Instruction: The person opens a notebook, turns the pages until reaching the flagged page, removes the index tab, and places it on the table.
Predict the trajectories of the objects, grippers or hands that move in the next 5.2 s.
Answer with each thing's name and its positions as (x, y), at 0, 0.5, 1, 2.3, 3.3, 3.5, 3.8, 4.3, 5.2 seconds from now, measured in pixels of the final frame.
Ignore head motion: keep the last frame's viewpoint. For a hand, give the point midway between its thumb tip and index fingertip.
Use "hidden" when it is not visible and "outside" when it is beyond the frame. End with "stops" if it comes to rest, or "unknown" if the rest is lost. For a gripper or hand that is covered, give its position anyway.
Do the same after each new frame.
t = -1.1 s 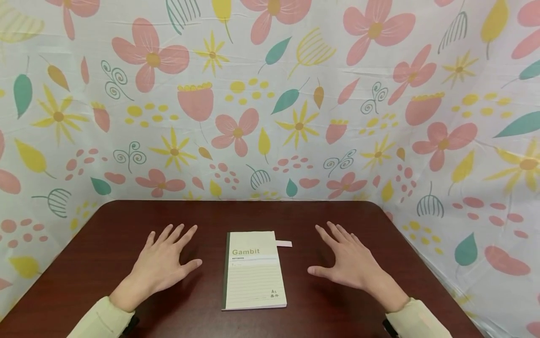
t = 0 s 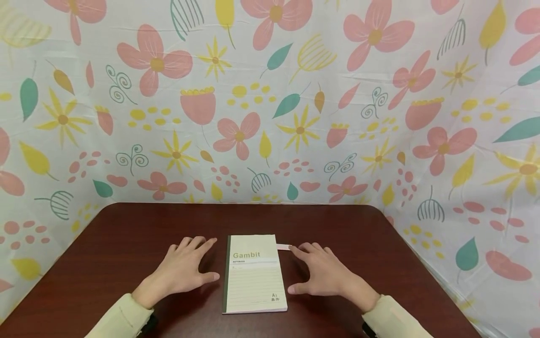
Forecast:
left hand: (226, 257) (233, 264) (234, 268) (236, 270) (236, 270) (236, 270) (235, 270) (232, 260) (230, 237)
right hand: (297, 268) (290, 272) (290, 274) (289, 273) (287, 260) (282, 256) (273, 249) (260, 245) (240, 257)

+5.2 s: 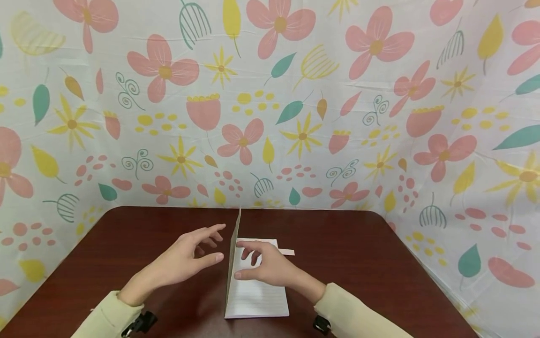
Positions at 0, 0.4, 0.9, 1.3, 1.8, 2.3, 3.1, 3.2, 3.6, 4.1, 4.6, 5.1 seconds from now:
cream Gambit notebook: (251, 276) (248, 276) (241, 275) (235, 275) (230, 276) stops
left hand: (234, 240) (230, 238) (216, 242) (202, 247) (190, 255) (188, 259) (186, 264) (186, 265) (186, 268) stops
right hand: (243, 260) (235, 269) (231, 276) (234, 282) (249, 282) (264, 282) (282, 284) (282, 284) (284, 284) (284, 284) (281, 283) (276, 278)

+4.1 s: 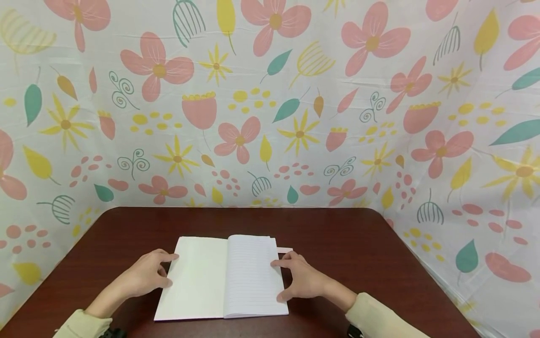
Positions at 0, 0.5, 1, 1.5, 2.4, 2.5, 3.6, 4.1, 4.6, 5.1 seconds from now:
right hand: (282, 282) (280, 282) (275, 277) (268, 276) (264, 260) (263, 258) (246, 258) (237, 259) (225, 263) (220, 278)

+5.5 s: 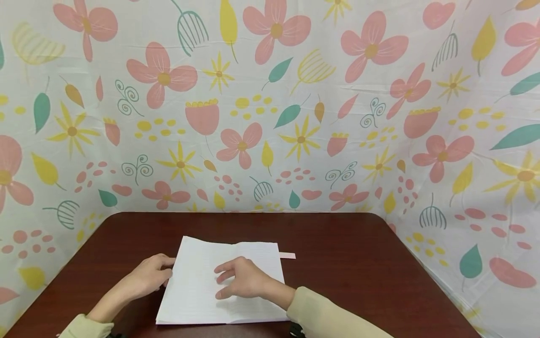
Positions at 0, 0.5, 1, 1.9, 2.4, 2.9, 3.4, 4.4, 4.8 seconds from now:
right hand: (224, 286) (249, 285) (280, 279) (287, 283) (287, 285) (283, 284) (277, 282) (262, 288) (258, 290)

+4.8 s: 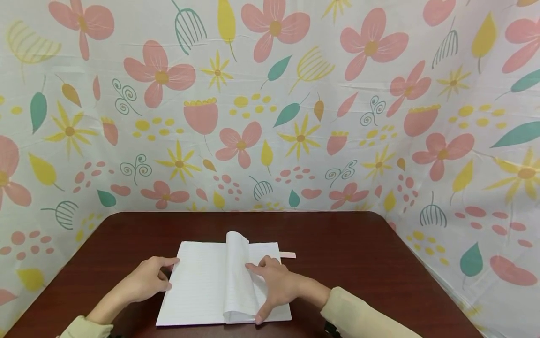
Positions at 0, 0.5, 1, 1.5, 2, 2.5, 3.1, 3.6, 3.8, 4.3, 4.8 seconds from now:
right hand: (258, 290) (253, 292) (248, 279) (245, 264) (235, 261) (227, 261) (215, 267) (214, 278) (217, 280) (241, 280) (275, 275)

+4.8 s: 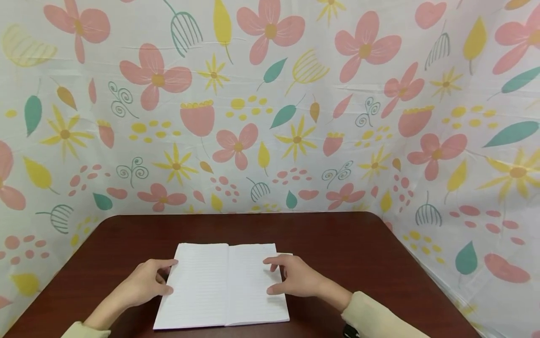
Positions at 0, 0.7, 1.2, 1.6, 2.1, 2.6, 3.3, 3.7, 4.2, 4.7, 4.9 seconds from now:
right hand: (273, 276) (286, 278) (285, 281) (285, 283) (283, 283) (280, 281) (279, 264) (271, 260) (259, 259) (249, 258) (245, 259)

